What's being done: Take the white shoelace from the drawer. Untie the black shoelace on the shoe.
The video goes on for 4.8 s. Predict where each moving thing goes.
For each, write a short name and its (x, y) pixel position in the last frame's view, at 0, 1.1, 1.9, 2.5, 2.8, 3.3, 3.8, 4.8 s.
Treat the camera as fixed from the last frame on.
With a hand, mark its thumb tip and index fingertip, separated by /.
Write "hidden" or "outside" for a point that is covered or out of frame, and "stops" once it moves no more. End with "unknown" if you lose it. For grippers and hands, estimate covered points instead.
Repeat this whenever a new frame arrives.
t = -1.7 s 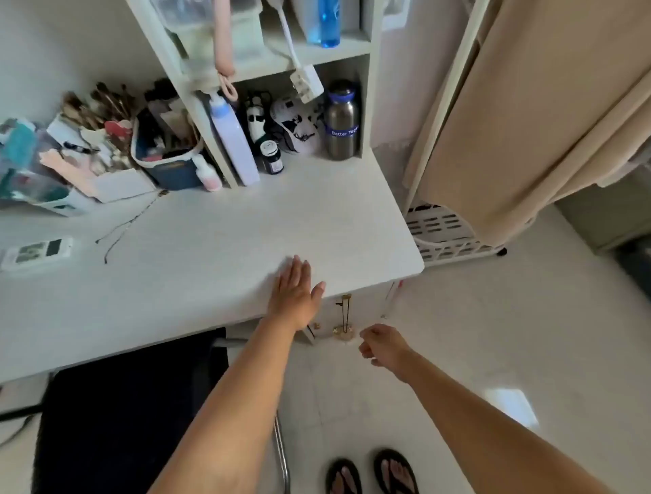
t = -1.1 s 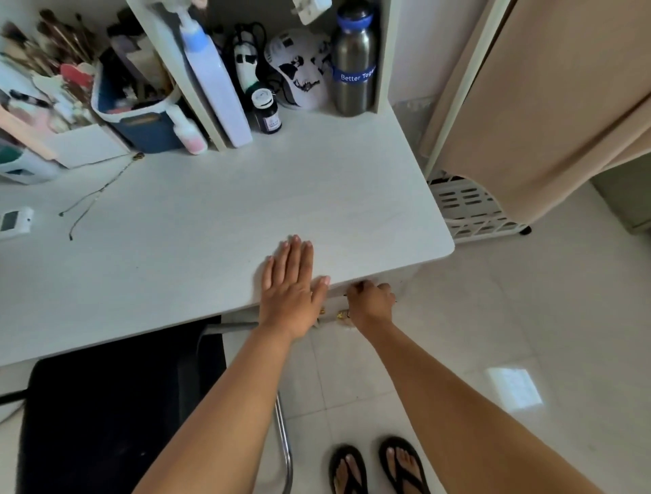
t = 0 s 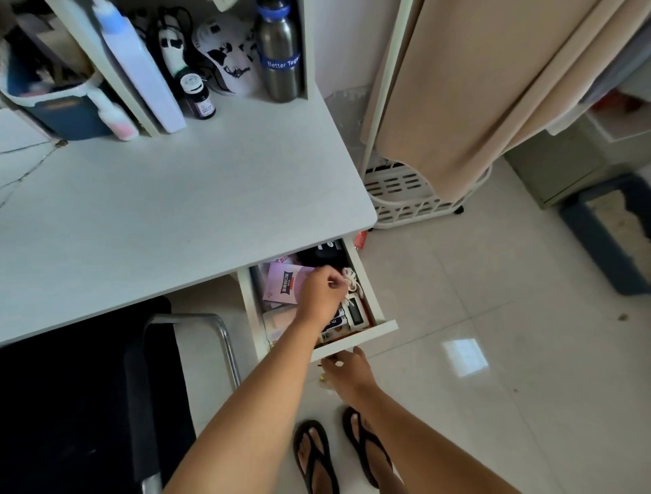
bundled white shoelace: (349, 279) (259, 248) outside outside hidden outside outside outside
left hand: (346, 283)/(344, 282) (254, 251)/(264, 251) outside outside unknown

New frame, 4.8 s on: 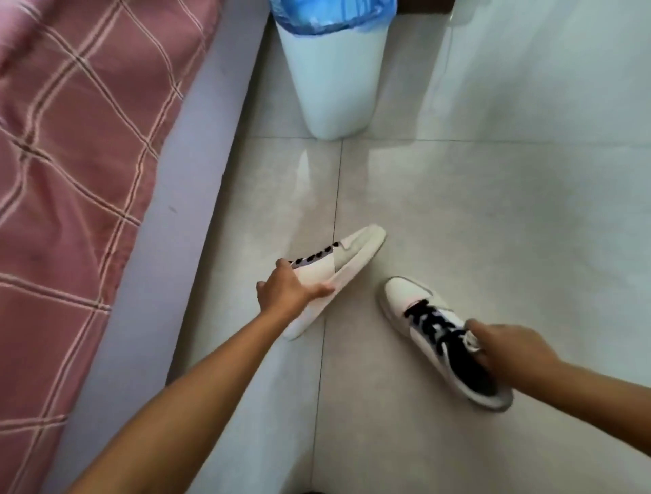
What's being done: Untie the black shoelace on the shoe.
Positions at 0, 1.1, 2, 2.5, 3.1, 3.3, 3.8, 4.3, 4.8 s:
bundled white shoelace: (472, 341) (539, 188) (519, 185) stops
white sneaker: (328, 273) (385, 213) (382, 222) (375, 220) stops
white sneaker: (442, 341) (451, 229) stops
black shoelace: (313, 256) (383, 187) (376, 202) (373, 196) (374, 190) (375, 190) (370, 194) (373, 189) (377, 182)
left hand: (332, 291)/(292, 277) (385, 229)/(375, 226) (368, 195)/(372, 199) (341, 206)/(338, 198) (365, 206)/(363, 210) (374, 201)/(369, 203) (348, 198)/(352, 200) (366, 209)/(364, 206) (358, 159)/(361, 163)
right hand: (462, 352)/(460, 336) (496, 205)/(508, 193) (392, 225)/(381, 199) (407, 171)/(404, 173) (379, 206)/(381, 189) (379, 205)/(385, 196) (381, 200)/(382, 199) (377, 192)/(381, 194) (383, 188)/(389, 191)

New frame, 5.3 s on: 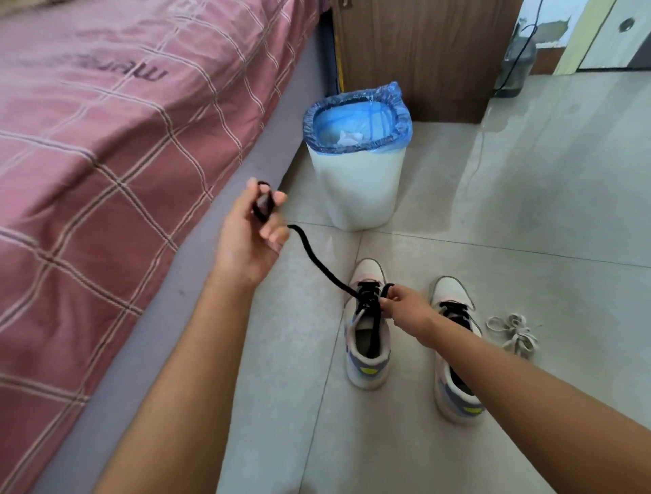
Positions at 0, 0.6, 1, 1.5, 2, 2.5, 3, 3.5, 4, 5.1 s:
white sneaker: (367, 324) (364, 322) (367, 323) (371, 321) (367, 325) (372, 327) (375, 342) (380, 347) (380, 349) (378, 338)
black shoelace: (351, 288) (363, 295) (367, 299) (366, 293) (381, 291) (374, 303) (377, 311) (378, 318) (381, 319) (376, 309)
left hand: (262, 186)/(275, 193) (351, 305)/(354, 294) (359, 278)/(358, 287) (366, 323)/(365, 304) (357, 328)/(362, 307) (360, 318)/(364, 308) (369, 327)/(371, 324) (385, 338)/(373, 347) (358, 325)/(363, 331) (271, 306)/(308, 305)
right hand: (378, 299)/(382, 306) (374, 300)/(378, 304) (380, 300)/(384, 306) (367, 268)/(369, 274) (461, 177)/(462, 171) (381, 326)/(392, 302) (386, 336)/(379, 315) (386, 345)/(380, 335) (402, 330)/(400, 331) (443, 289)/(442, 289)

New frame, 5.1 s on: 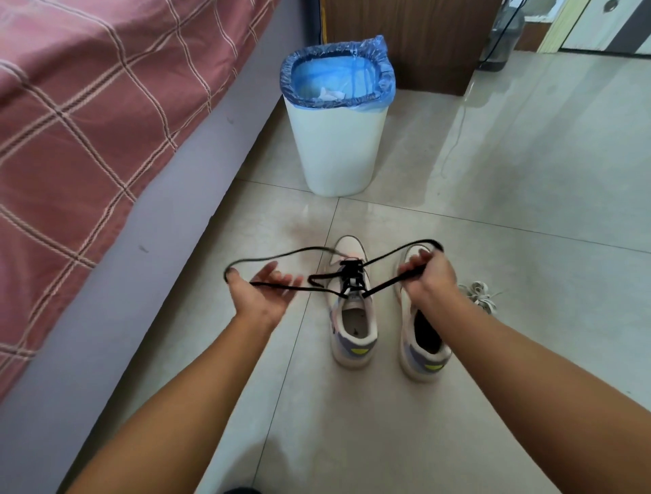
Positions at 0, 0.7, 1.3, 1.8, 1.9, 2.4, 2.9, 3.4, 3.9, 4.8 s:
white sneaker: (351, 303) (351, 299) (332, 319) (331, 321) (331, 321) (334, 314) (334, 307) (339, 296) (350, 288) (350, 288)
black shoelace: (351, 274) (350, 273) (332, 294) (332, 296) (332, 295) (333, 287) (330, 281) (333, 271) (338, 265) (347, 263)
left hand: (243, 268)/(282, 269) (344, 297)/(337, 272) (319, 325)/(308, 317) (324, 305)/(321, 312) (320, 302)/(315, 305) (323, 296)/(317, 306) (324, 292)/(319, 300) (315, 284)/(316, 306) (285, 287)/(280, 301) (249, 297)/(241, 279)
right hand: (417, 257)/(416, 256) (362, 309)/(380, 263) (343, 324)/(354, 318) (336, 315)/(343, 317) (340, 310)/(347, 317) (347, 295)/(353, 302) (346, 289)/(353, 300) (358, 279)/(364, 293) (386, 267)/(393, 277) (423, 255)/(421, 259)

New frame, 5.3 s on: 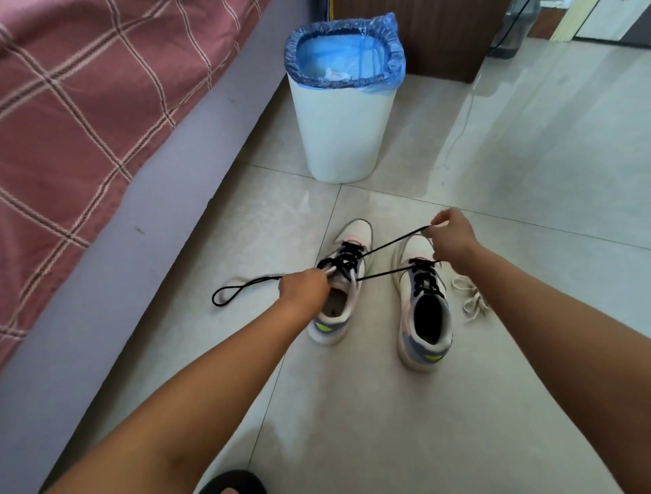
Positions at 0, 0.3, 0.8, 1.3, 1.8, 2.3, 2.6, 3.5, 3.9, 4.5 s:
white sneaker: (341, 282) (330, 284) (330, 285) (336, 291) (339, 302) (340, 303) (340, 304) (340, 304) (342, 301) (343, 299)
black shoelace: (350, 258) (346, 259) (344, 259) (333, 266) (341, 274) stops
left hand: (311, 279)/(312, 279) (300, 286)/(303, 284) (313, 283)/(307, 288) (317, 280)/(311, 280) (335, 285)/(327, 291) (331, 278)/(326, 278) (333, 285)/(323, 296) (331, 282)/(324, 289) (325, 278)/(316, 285) (320, 278)/(319, 279)
right hand: (428, 228)/(431, 225) (444, 198)/(446, 193) (414, 225)/(405, 189) (358, 282)/(366, 269) (352, 285)/(355, 288) (350, 281)/(358, 288) (352, 282)/(352, 285) (351, 278)/(358, 285) (363, 273)/(369, 278) (349, 292)/(357, 292)

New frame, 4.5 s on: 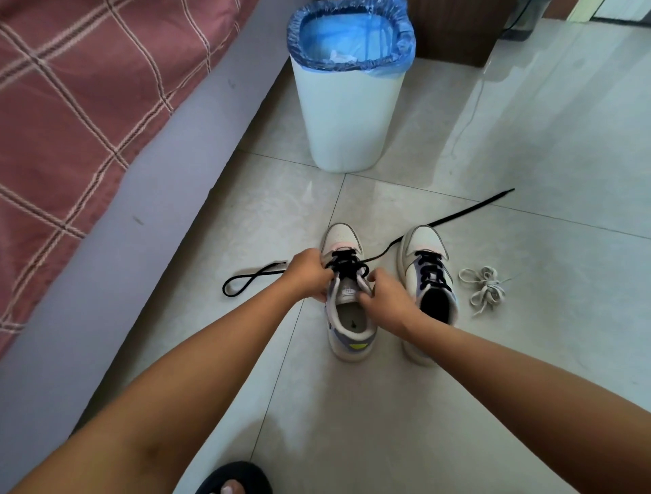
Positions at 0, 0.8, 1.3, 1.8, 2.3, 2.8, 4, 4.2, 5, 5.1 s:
white sneaker: (348, 292) (346, 277) (348, 276) (346, 278) (346, 277) (354, 288) (350, 271) stops
black shoelace: (345, 264) (341, 265) (343, 258) (336, 264) (332, 268) (330, 263) (340, 265) (340, 265) (338, 258) (340, 257)
left hand: (325, 271)/(324, 271) (281, 297)/(297, 293) (315, 306)/(331, 293) (299, 304)/(297, 291) (281, 299)/(291, 293) (316, 287)/(306, 284) (343, 280)/(331, 276) (335, 281)/(326, 281) (329, 283)/(324, 286) (328, 282)/(324, 284)
right hand: (354, 286)/(362, 285) (354, 281)/(361, 280) (356, 280)/(364, 281) (358, 280)/(365, 277) (361, 281)/(367, 280) (346, 289)/(345, 300) (380, 301)/(364, 297) (373, 302)/(366, 300) (346, 287)/(347, 283) (348, 284)/(345, 283)

